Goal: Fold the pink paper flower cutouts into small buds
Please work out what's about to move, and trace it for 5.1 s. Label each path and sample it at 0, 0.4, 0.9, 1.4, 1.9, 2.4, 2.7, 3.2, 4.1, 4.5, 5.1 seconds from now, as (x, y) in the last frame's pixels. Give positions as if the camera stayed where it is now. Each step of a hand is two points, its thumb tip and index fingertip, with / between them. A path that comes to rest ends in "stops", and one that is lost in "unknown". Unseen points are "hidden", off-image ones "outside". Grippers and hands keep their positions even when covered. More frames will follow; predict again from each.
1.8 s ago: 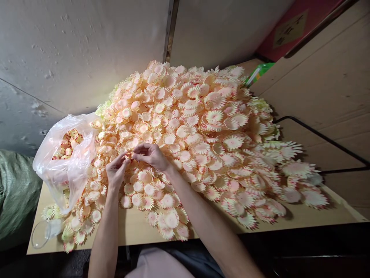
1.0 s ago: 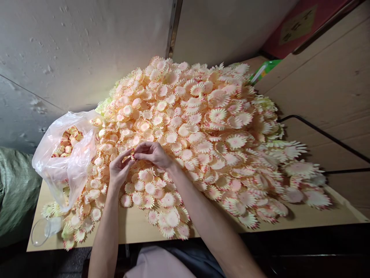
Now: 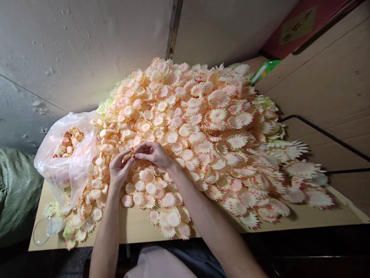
left hand: (134, 161)/(130, 151) (135, 162)/(133, 152) (137, 163)/(136, 153) (131, 159)/(128, 154) (135, 162)/(132, 155) (135, 163)/(133, 156) (137, 164)/(134, 157) (136, 164)/(133, 157) (137, 164)/(133, 154) stops

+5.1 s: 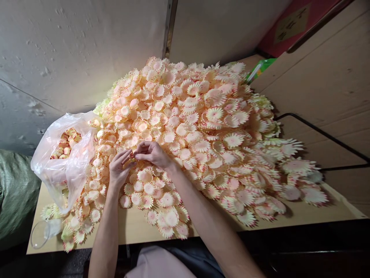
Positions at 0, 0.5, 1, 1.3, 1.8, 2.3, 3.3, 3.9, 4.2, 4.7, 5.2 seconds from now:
left hand: (135, 164)/(132, 152) (133, 162)/(131, 156) (127, 158)/(125, 151) (133, 163)/(127, 151) stops

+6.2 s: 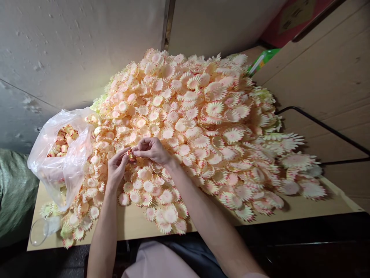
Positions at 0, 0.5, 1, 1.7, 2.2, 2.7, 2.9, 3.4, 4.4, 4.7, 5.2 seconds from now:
left hand: (128, 156)/(130, 149) (127, 158)/(128, 150) (128, 157)/(127, 149) (131, 158)/(128, 149) (131, 157)/(129, 148) (133, 160)/(130, 149) (133, 159)/(130, 149) (126, 156)/(128, 149) (129, 155)/(123, 153) (129, 156)/(122, 155) (130, 157)/(127, 160)

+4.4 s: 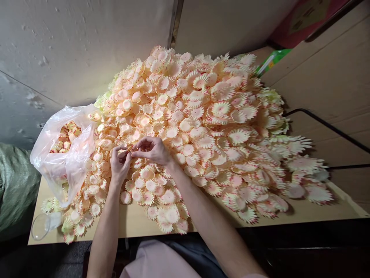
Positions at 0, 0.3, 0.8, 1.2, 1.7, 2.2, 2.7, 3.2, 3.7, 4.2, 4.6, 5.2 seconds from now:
small stack of pink paper flower cutouts: (130, 153) (130, 151) (130, 154) (119, 151) (120, 157) (133, 152) (132, 153) (132, 150) (132, 149) (130, 155) (124, 156) (130, 150)
pink paper flower cutout: hidden hidden (135, 150) (150, 136) (136, 142) hidden hidden hidden hidden hidden hidden hidden
pink paper flower cutout: hidden hidden hidden hidden hidden hidden hidden hidden hidden (136, 150) (140, 139) hidden
left hand: (132, 153)/(126, 151) (131, 154)/(125, 153) (133, 155)/(129, 158) (119, 152)/(114, 154) (118, 153)/(119, 155) (133, 153)/(131, 155) (133, 153)/(132, 154) (132, 153)/(132, 156) (133, 154)/(133, 157) (131, 156)/(129, 159) (124, 155)/(120, 155) (129, 153)/(127, 153)
right hand: (134, 156)/(137, 149) (134, 153)/(136, 150) (138, 148)/(138, 145) (150, 136)/(153, 131) (141, 145)/(141, 139) (134, 155)/(134, 152) (135, 155)/(134, 152) (136, 150)/(139, 144) (136, 156)/(136, 146) (141, 152)/(145, 140) (146, 140)/(149, 136) (137, 150)/(139, 145)

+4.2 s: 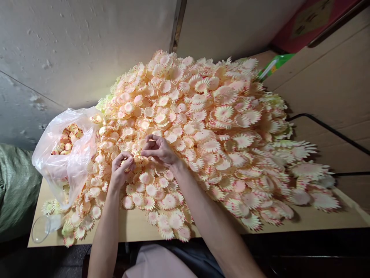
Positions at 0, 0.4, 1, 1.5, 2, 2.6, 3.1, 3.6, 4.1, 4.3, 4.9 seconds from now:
pink paper flower cutout: (138, 153) (142, 142) hidden hidden hidden hidden hidden hidden hidden hidden hidden
pink paper flower cutout: hidden hidden hidden hidden hidden hidden (139, 147) (147, 140) hidden hidden hidden
left hand: (132, 159)/(131, 161) (126, 158)/(121, 158) (130, 155)/(129, 156) (134, 158)/(133, 158) (134, 158)/(133, 159) (134, 157)/(133, 159) (135, 157)/(134, 159) (131, 159)/(129, 161) (134, 157)/(132, 159) stops
right hand: (143, 155)/(147, 143) (148, 144)/(151, 139) (139, 153)/(140, 148) (138, 159)/(136, 155) (137, 158)/(135, 155) (138, 155)/(137, 150) (141, 146)/(143, 145) (150, 136)/(154, 136) (137, 161)/(134, 153) stops

